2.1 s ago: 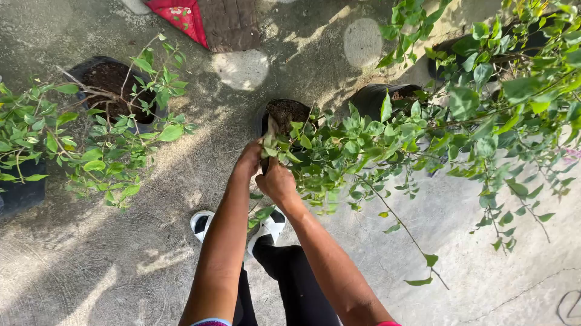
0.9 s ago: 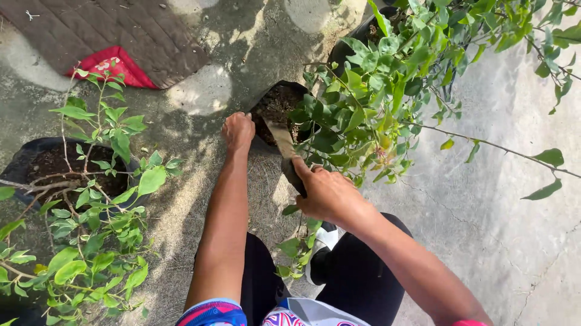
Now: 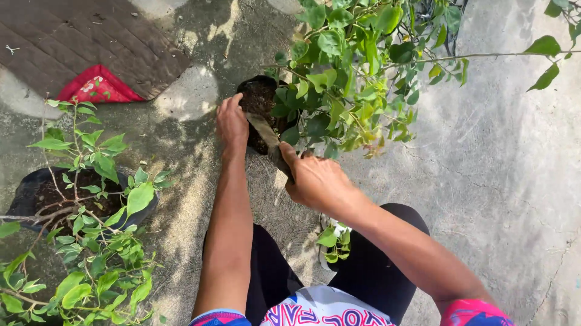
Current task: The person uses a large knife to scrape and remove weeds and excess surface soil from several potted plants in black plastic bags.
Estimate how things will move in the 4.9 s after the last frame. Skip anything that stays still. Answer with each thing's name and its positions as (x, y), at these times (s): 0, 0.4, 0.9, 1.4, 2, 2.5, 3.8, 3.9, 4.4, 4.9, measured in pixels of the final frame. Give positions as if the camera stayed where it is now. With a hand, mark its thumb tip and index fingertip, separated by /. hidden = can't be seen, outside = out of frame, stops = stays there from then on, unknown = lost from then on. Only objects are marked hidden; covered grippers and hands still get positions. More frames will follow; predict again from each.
large knife with wrapped handle: (276, 152) (264, 155) (270, 161) (283, 163) (283, 147) (278, 142) (306, 161) (306, 160) (298, 172) (287, 186)
left hand: (238, 110)/(240, 98) (247, 122)/(244, 104) (246, 104)/(244, 110) (248, 98)/(238, 106) (241, 95)/(236, 100) (242, 88)/(241, 91) (267, 122)/(251, 107) (268, 127)/(253, 107) (242, 122)/(236, 102) (234, 117)/(226, 108)
right hand: (298, 183)/(289, 142) (274, 181)/(271, 151) (285, 194)/(282, 160) (302, 197)/(299, 162) (287, 174)/(293, 132) (275, 163)/(278, 140) (311, 174)/(307, 166) (310, 171)/(306, 166) (303, 193)/(306, 172) (302, 218)/(298, 175)

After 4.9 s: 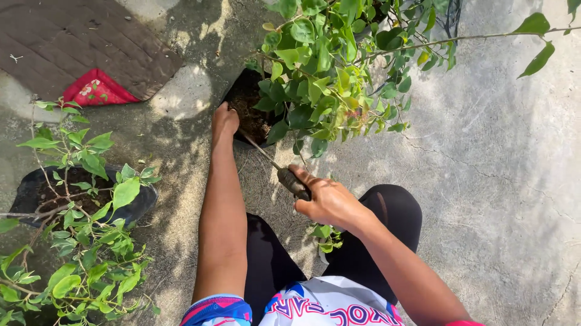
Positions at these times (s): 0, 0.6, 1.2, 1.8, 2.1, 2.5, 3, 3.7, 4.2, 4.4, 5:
large knife with wrapped handle: (281, 172) (286, 154) (260, 159) (270, 162) (279, 155) (256, 156) (273, 141) (265, 143) (266, 139) (277, 137) (306, 159)
left hand: (233, 110)/(225, 101) (245, 93)/(242, 92) (240, 92)/(231, 93) (246, 99)/(238, 116) (236, 89)/(225, 97) (230, 88)/(225, 97) (230, 91)/(225, 96) (230, 90)/(222, 97) (248, 105)/(238, 96) (266, 126)/(241, 96) (258, 108)/(255, 93)
right hand: (299, 202)/(293, 160) (302, 190)/(305, 154) (279, 161)/(261, 156) (283, 187)/(278, 153) (285, 177)/(287, 146) (261, 177)/(263, 148) (274, 153)/(279, 143) (270, 160)/(276, 140) (265, 159)/(275, 131) (278, 163)/(287, 136) (308, 179)/(318, 156)

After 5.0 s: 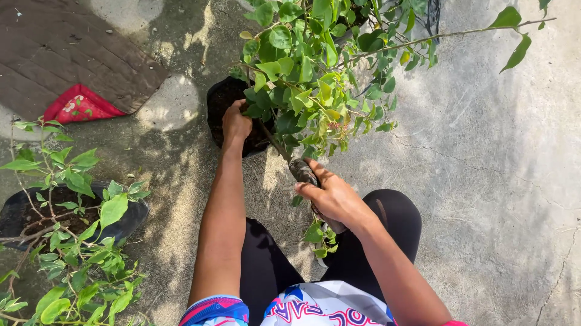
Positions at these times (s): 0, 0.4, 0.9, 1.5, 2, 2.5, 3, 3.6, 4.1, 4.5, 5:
large knife with wrapped handle: (296, 166) (301, 164) (293, 164) (289, 179) (265, 165) (262, 172) (265, 149) (266, 142) (250, 168) (275, 155) (249, 175)
left hand: (248, 117)/(244, 102) (252, 129)/(249, 97) (248, 123)/(241, 93) (232, 125)/(230, 116) (219, 124)/(225, 112) (216, 125)/(211, 108) (208, 126)/(213, 111) (208, 132)/(212, 120) (212, 133)/(214, 121) stops
right hand: (300, 186)/(309, 162) (313, 170)/(305, 167) (292, 181)/(300, 157) (297, 196)/(297, 175) (271, 187)/(275, 158) (282, 196)/(267, 164) (280, 173)/(270, 141) (271, 166)/(270, 145) (258, 193)/(255, 173) (286, 174)/(282, 145) (259, 198)/(259, 175)

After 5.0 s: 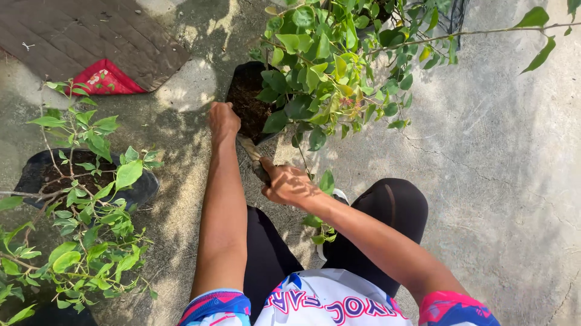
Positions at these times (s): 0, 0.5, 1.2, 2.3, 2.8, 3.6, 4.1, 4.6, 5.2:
large knife with wrapped handle: (259, 165) (272, 138) (277, 139) (277, 149) (288, 142) (305, 141) (294, 129) (303, 138) (310, 137)
left hand: (227, 124)/(229, 114) (245, 102)/(240, 94) (242, 102)/(230, 92) (249, 106)/(243, 103) (247, 103)/(243, 104) (243, 125)/(241, 116) (252, 132)/(248, 131) (257, 140)/(241, 126) (252, 115)/(250, 110)
right hand: (267, 187)/(268, 166) (276, 159)/(282, 133) (273, 154)/(279, 140) (280, 171)/(284, 152) (297, 161)/(295, 146) (303, 143)/(305, 147) (296, 134)/(294, 120) (309, 147)/(305, 140) (328, 153)/(314, 125)

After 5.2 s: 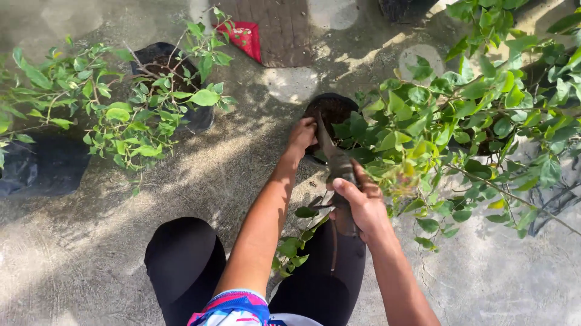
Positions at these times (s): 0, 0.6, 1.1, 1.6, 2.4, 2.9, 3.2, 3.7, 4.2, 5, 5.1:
large knife with wrapped handle: (337, 161) (226, 124) (138, 83) (137, 60) (181, 84) (203, 73) (202, 89) (208, 84) (205, 94) (227, 90) (222, 83)
variegated plant in black plastic bag: (170, 83) (170, 83) (173, 58) (194, 67) (197, 75) (205, 77) (203, 81) (208, 80) stops
left hand: (315, 123)/(317, 120) (189, 41)/(188, 26) (170, 49)/(180, 53) (203, 64)/(215, 64) (202, 103)/(213, 102) (204, 109)/(212, 106) (203, 113)/(209, 110) (210, 118)/(215, 115) (212, 116)/(216, 114) stops
right hand: (338, 182)/(348, 158) (239, 175)/(240, 114) (139, 109)/(147, 74) (141, 77)/(151, 67) (200, 95)/(190, 74) (210, 95)/(207, 70) (224, 95)/(202, 81) (213, 100)/(206, 77) (217, 100)/(214, 97) (224, 103)/(229, 89) (222, 97)/(228, 87)

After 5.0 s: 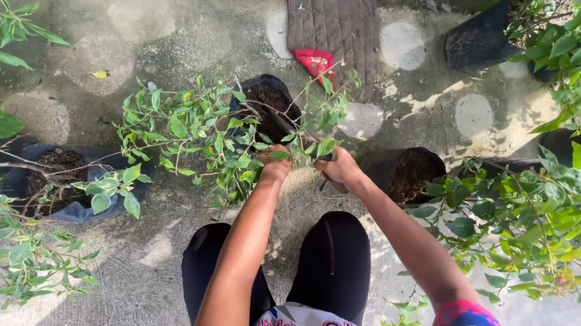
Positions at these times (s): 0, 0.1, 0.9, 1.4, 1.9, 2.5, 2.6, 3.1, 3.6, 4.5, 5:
large knife with wrapped handle: (316, 149) (313, 142) (311, 138) (309, 142) (322, 159) (312, 165) (318, 161) (308, 186) (345, 179) (281, 200) (290, 185)
variegated plant in black plastic bag: (266, 111) (264, 110) (263, 108) (265, 105) (267, 110) (269, 113) (267, 110) (267, 123) (266, 118) (271, 122) (270, 117)
left hand: (267, 144)/(271, 147) (266, 144)/(270, 148) (252, 147)/(260, 149) (269, 144)/(270, 146) (295, 157)/(293, 163) (297, 149)/(297, 151) (296, 151)/(295, 151) (276, 167)/(270, 161) (256, 158)/(246, 147) (235, 155)/(233, 145) (234, 156)/(235, 146)
right hand: (314, 164)/(316, 147) (316, 160)/(316, 145) (314, 160)/(312, 137) (306, 149)/(305, 147) (319, 178)/(329, 147) (309, 157)/(309, 154) (315, 169)/(315, 161) (330, 194)/(310, 170) (354, 200)/(343, 165) (295, 222)/(291, 193) (294, 206)/(299, 187)

